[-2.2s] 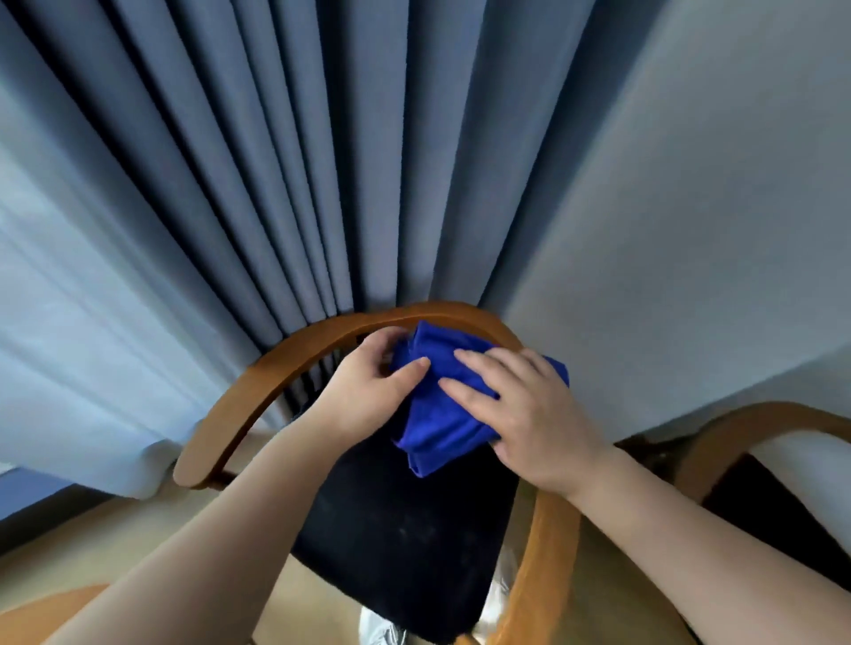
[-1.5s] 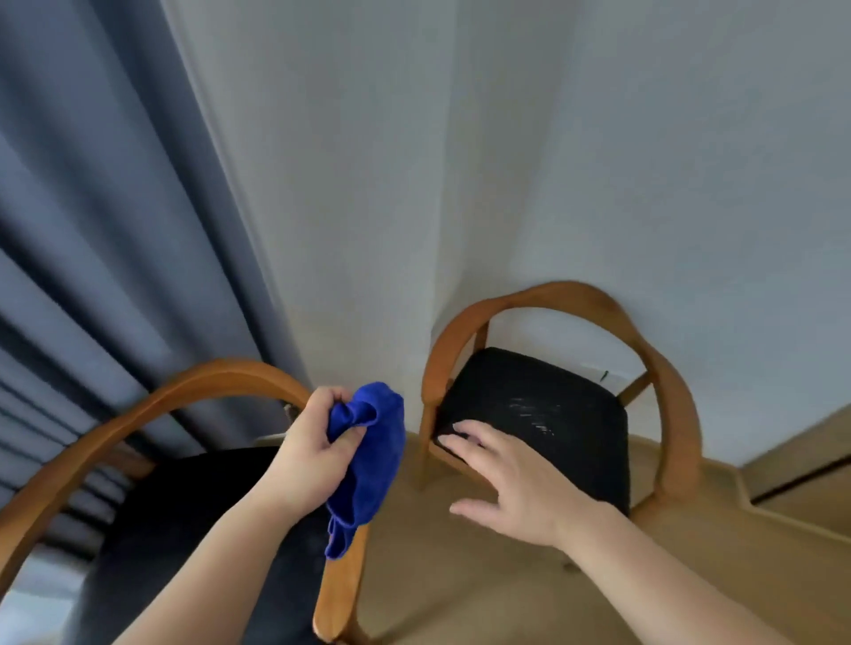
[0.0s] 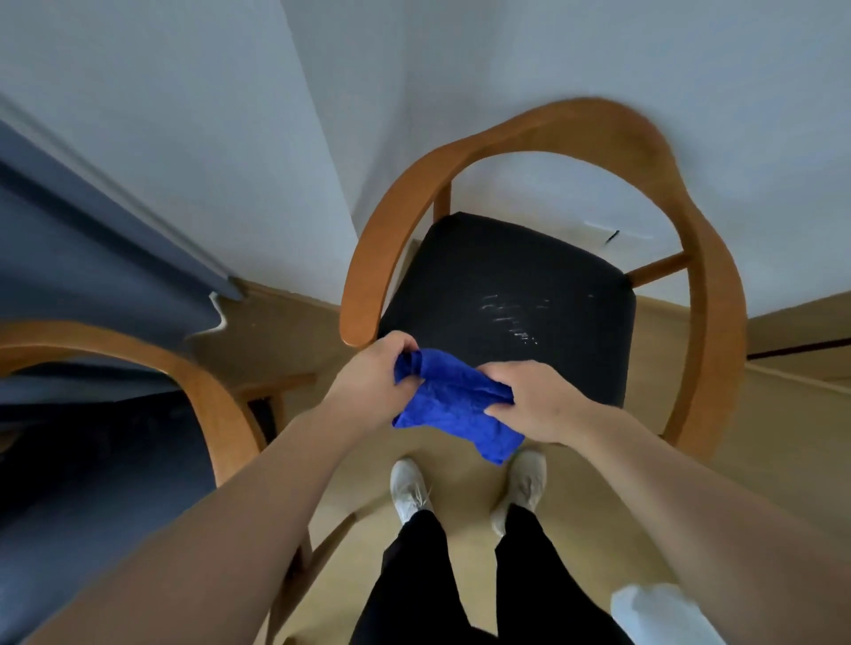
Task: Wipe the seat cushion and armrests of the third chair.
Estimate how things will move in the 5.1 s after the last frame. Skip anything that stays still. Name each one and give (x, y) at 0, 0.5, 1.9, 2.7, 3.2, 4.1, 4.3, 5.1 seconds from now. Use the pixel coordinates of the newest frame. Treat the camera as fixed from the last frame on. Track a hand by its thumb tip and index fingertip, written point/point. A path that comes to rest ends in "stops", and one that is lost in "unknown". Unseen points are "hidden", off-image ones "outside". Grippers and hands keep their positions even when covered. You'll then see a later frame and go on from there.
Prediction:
blue towel: (453, 402) (448, 354) (407, 300) (418, 354) (420, 279) (423, 358) (422, 352) (478, 231)
left hand: (419, 375)/(420, 351) (366, 309)/(369, 295) (367, 299)/(367, 280) (367, 300)/(367, 279) (366, 301)/(366, 278) (394, 255)/(396, 230) stops
right hand: (486, 406)/(467, 380) (471, 351)/(471, 345) (382, 328)/(377, 297) (448, 384)/(420, 360) (403, 297)/(400, 266) (443, 394)/(422, 361) (453, 375)/(427, 353) (481, 241)/(481, 219)

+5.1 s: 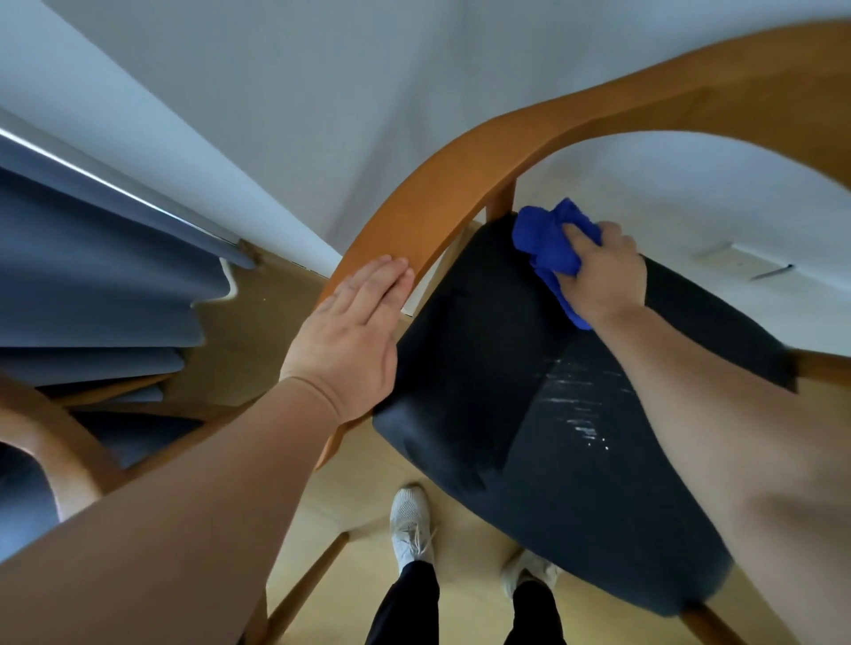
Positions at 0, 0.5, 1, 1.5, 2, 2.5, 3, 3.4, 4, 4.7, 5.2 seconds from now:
blue towel: (556, 250) (443, 302) (573, 241) (626, 259) (561, 340) (488, 481) (619, 356) (670, 284) (609, 371) (630, 419) (711, 317)
left hand: (389, 326)/(401, 271) (379, 326)/(400, 271) (383, 324)/(400, 269) (390, 327)/(402, 270) (394, 338)/(417, 279) (419, 373)/(453, 352) (407, 371)/(436, 354) (405, 364)/(429, 353) (412, 363)/(430, 357) stops
right hand: (558, 268)/(566, 229) (441, 329)/(429, 283) (571, 247)/(576, 222) (619, 264)/(639, 235) (559, 364)/(570, 321) (483, 555)/(486, 489) (608, 386)/(631, 342) (656, 306)/(681, 266) (609, 406)/(617, 357) (631, 457)/(649, 408) (708, 333)/(729, 296)

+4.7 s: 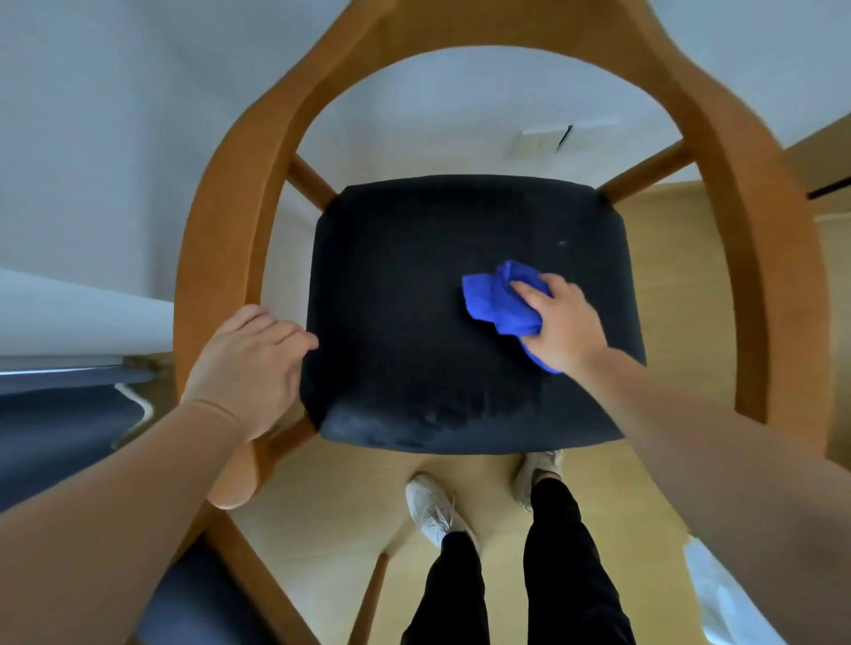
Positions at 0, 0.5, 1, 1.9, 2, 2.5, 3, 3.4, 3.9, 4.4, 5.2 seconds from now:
blue towel: (509, 303) (526, 194) (531, 275) (569, 206) (570, 208) (587, 273) (591, 368) (592, 367) (550, 380) (363, 426) (454, 496)
left hand: (294, 356)/(306, 346) (292, 356)/(305, 347) (283, 355)/(302, 344) (295, 354)/(305, 346) (295, 355)/(305, 346) (287, 355)/(301, 345) (289, 355)/(305, 345) (292, 349)/(311, 339) (292, 345)/(308, 338) (289, 344)/(305, 341) outside
right hand: (525, 331)/(518, 286) (530, 206)/(529, 171) (538, 307)/(536, 262) (574, 225)/(580, 183) (573, 222)/(581, 182) (583, 302)/(589, 266) (577, 406)/(608, 356) (577, 401)/(607, 354) (532, 411)/(564, 374) (347, 465)/(376, 412) (459, 534)/(436, 446)

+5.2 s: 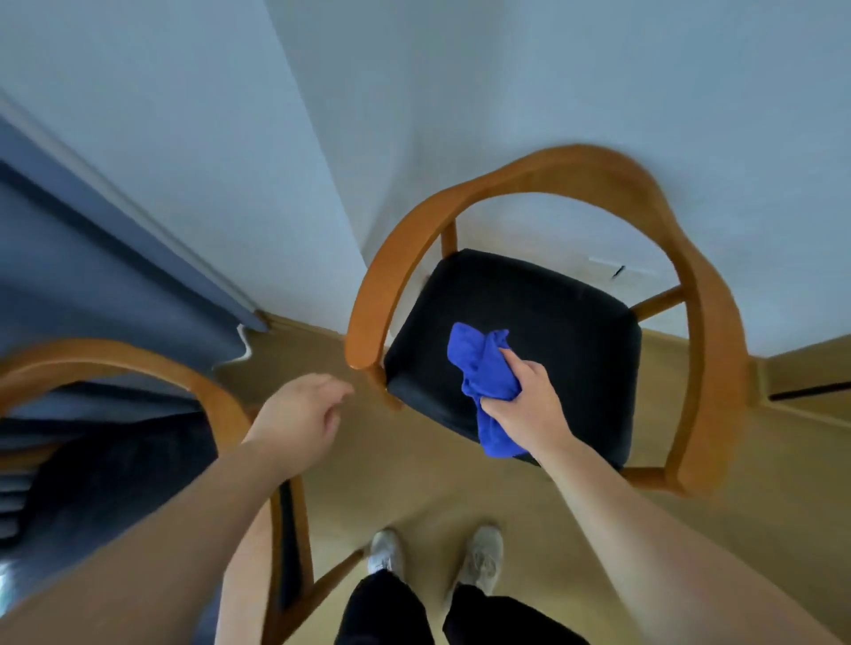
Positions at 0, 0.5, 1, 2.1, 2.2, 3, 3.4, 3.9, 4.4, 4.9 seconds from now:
blue towel: (487, 382) (400, 332) (344, 344) (400, 245) (406, 231) (478, 183) (519, 173) (556, 169) (601, 175) (652, 209)
left hand: (332, 407)/(353, 388) (243, 441)/(270, 415) (249, 388)/(270, 369) (341, 311)/(354, 300) (352, 305)/(365, 293) (417, 247)/(430, 240) (438, 229)/(451, 221) (475, 220)/(488, 213) (501, 227)/(514, 219) (519, 237)/(531, 229)
right hand: (482, 400)/(486, 355) (398, 343)/(399, 305) (374, 357)/(330, 339) (423, 259)/(388, 240) (429, 245)/(397, 225) (487, 197)/(472, 179) (527, 191)/(510, 169) (568, 193)/(553, 160) (612, 202)/(603, 160) (653, 236)/(663, 190)

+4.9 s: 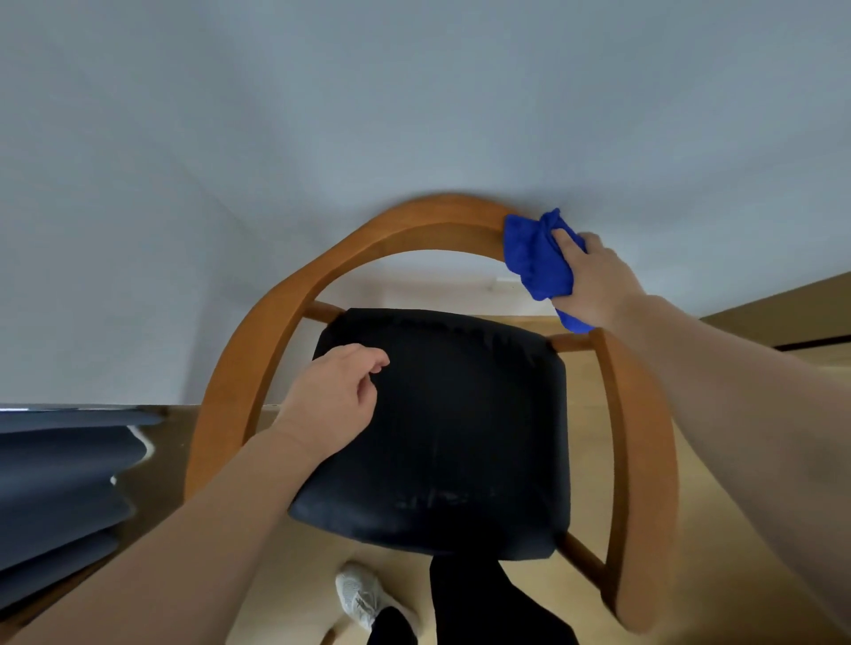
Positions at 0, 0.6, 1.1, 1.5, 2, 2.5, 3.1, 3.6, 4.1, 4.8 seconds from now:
blue towel: (544, 262) (585, 308) (618, 364) (633, 427) (637, 496) (628, 555) (527, 403) (517, 293) (440, 263) (408, 266)
left hand: (369, 375)/(387, 355) (401, 396)/(418, 377) (415, 445)/(433, 425) (415, 480)/(436, 461) (391, 542)/(413, 521) (356, 577)/(378, 550) (257, 449)/(269, 395) (273, 379)/(265, 320) (272, 390)/(266, 321) (270, 389)/(266, 322)
right hand: (551, 298)/(553, 235) (574, 335)/(596, 287) (592, 393)/(645, 339) (600, 454)/(670, 403) (597, 522)/(681, 475) (597, 580)/(665, 534) (512, 400)/(538, 383) (506, 284)/(535, 289) (427, 248)/(479, 252) (410, 254)/(419, 251)

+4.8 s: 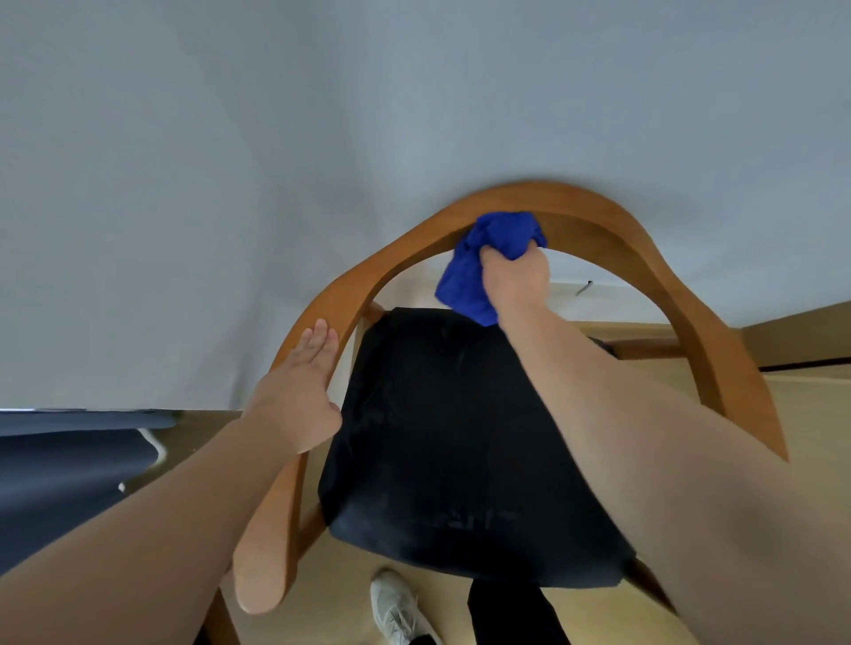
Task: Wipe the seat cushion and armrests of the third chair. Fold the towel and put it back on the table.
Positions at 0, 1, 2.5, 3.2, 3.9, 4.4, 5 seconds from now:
blue towel: (484, 261) (389, 336) hidden hidden hidden hidden hidden
left hand: (335, 395)/(332, 318) (305, 393)/(308, 318) unknown
right hand: (490, 247)/(496, 245) (380, 326)/(382, 308) unknown

